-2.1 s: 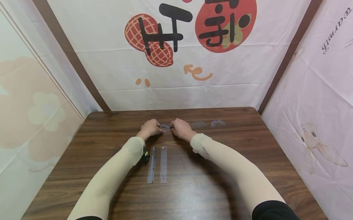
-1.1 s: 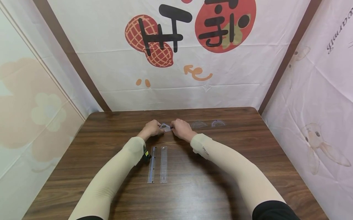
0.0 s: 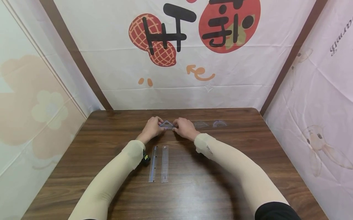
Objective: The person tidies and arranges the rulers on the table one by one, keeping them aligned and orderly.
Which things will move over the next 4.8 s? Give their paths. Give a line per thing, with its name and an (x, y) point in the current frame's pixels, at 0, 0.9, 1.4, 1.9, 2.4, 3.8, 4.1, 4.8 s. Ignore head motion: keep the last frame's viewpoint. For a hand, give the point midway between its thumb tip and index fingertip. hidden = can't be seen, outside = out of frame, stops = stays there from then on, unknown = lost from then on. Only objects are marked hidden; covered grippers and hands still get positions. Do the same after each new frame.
blue transparent triangle ruler: (167, 125) (173, 129) (177, 135) (181, 141) (185, 149) (185, 167) stops
left hand: (157, 126) (161, 129) (164, 135) (168, 142) (169, 152) (170, 170) stops
right hand: (166, 128) (172, 131) (177, 137) (182, 145) (186, 153) (187, 171) stops

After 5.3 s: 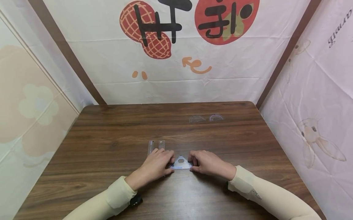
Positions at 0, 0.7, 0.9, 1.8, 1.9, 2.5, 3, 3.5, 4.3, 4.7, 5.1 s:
left hand: (165, 167) (171, 155) (173, 149) (179, 128) (179, 126) (184, 119) stops
right hand: (183, 166) (182, 162) (183, 156) (191, 132) (192, 129) (195, 120) stops

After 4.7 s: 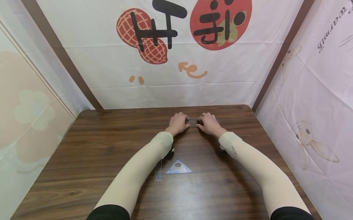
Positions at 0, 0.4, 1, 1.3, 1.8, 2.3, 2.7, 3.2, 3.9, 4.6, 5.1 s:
clear protractor: (192, 122) (193, 122) (193, 122) (192, 122) (192, 122) (191, 123) (191, 126) (193, 131) (195, 139) (199, 146) (200, 152)
left hand: (182, 122) (183, 122) (182, 122) (182, 122) (182, 122) (182, 123) (182, 126) (184, 131) (186, 139) (189, 146) (190, 153)
right hand: (189, 123) (190, 123) (189, 123) (189, 123) (189, 123) (189, 124) (189, 126) (192, 132) (195, 139) (198, 146) (200, 153)

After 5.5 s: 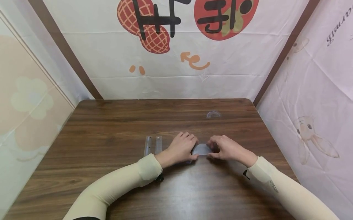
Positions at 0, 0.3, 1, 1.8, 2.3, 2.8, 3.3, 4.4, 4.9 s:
clear protractor: (202, 150) (203, 153) (204, 155) stops
left hand: (190, 150) (191, 154) (192, 155) (192, 155) (192, 155) (192, 156) (192, 155) (195, 135) (197, 122)
right hand: (201, 150) (202, 154) (203, 156) (203, 157) (203, 157) (203, 157) (203, 157) (207, 135) (210, 123)

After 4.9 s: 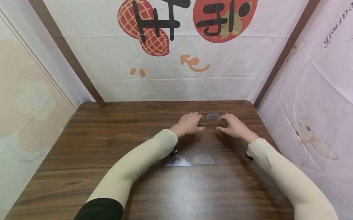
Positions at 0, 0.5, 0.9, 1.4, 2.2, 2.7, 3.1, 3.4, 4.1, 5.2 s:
left hand: (197, 124) (199, 119) stops
right hand: (210, 125) (210, 119) (208, 115) (208, 115) (208, 117) stops

